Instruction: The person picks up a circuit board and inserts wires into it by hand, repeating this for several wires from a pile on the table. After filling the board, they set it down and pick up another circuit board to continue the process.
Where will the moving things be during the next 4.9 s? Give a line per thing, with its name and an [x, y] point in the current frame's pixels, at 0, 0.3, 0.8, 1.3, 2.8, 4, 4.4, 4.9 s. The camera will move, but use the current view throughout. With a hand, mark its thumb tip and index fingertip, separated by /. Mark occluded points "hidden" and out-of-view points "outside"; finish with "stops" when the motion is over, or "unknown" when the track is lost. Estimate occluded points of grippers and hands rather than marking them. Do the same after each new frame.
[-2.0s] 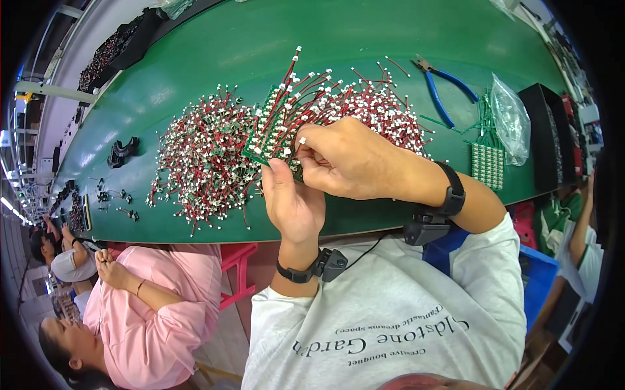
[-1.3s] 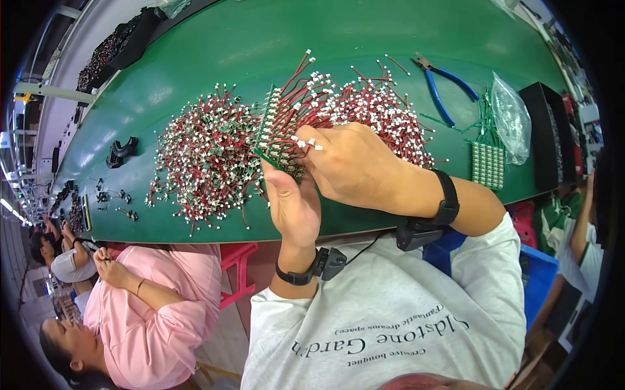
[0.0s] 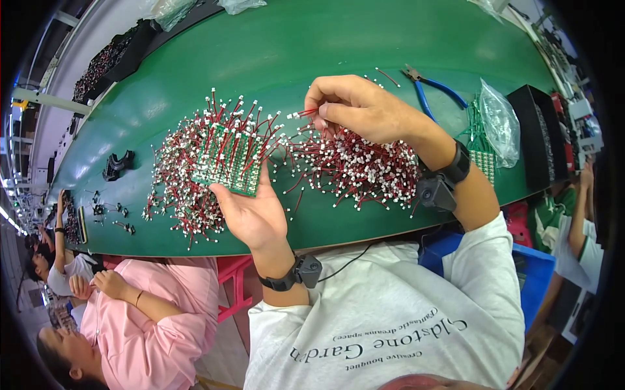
green circuit board with red wires: [230, 159] [233, 157] [248, 150] [264, 148] [257, 152] [252, 178] [255, 176] [263, 176]
red wire with white connectors: [307, 113] [313, 116] [305, 132] [300, 171] [298, 168] [287, 184] [295, 184] [301, 191]
left hand: [208, 187]/[210, 151] [212, 183]/[216, 149] [230, 171]/[236, 140] [250, 171]/[261, 139] [240, 168]/[252, 142] [218, 192]/[246, 151] [229, 192]/[247, 148] [243, 182]/[241, 141]
right hand: [320, 115]/[312, 116] [324, 113]/[310, 121] [306, 147]/[304, 145] [297, 173]/[295, 166] [299, 173]/[292, 153] [301, 195]/[298, 185] [300, 191]/[297, 182] [301, 194]/[304, 187]

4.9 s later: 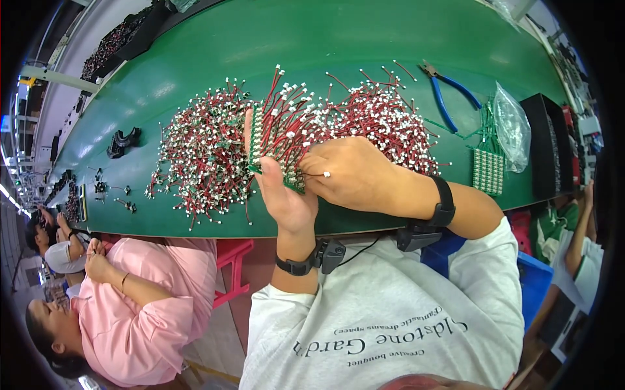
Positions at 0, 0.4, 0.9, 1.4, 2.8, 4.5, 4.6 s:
green circuit board with red wires: [276, 156] [274, 154] [247, 155] [225, 168] [262, 160] [242, 162] [242, 162]
red wire with white connectors: hidden hidden hidden [284, 194] [307, 174] hidden hidden
left hand: [256, 160]/[255, 119] [246, 167]/[256, 117] [210, 172]/[230, 128] [191, 186]/[202, 148] [240, 177]/[233, 129] [209, 179]/[223, 140] [210, 180]/[223, 139]
right hand: [313, 178]/[316, 171] [318, 168]/[317, 161] [318, 163]/[314, 148] [309, 195]/[304, 188] [302, 180]/[300, 168] [305, 164]/[302, 159] [305, 169]/[303, 164]

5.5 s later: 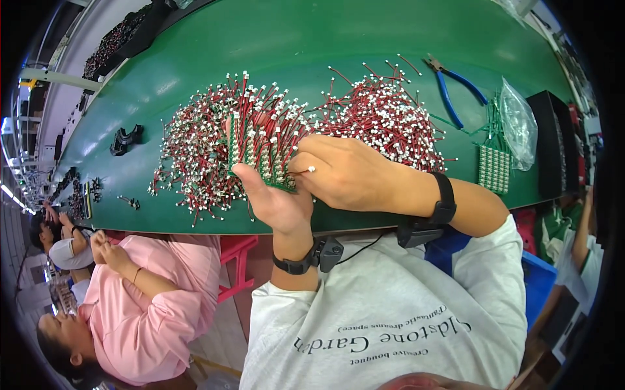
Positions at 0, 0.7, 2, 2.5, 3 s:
red wire with white connectors: [300, 172] [302, 172] [300, 191] [304, 188] [295, 187]
left hand: [223, 171]/[250, 126] [227, 179]/[259, 132] [222, 183]/[233, 130] [223, 180]/[253, 130] [214, 187]/[234, 132]
right hand: [304, 179]/[301, 168] [308, 173]/[302, 165] [307, 197]/[304, 187] [313, 193]/[307, 186] [309, 191]/[299, 180]

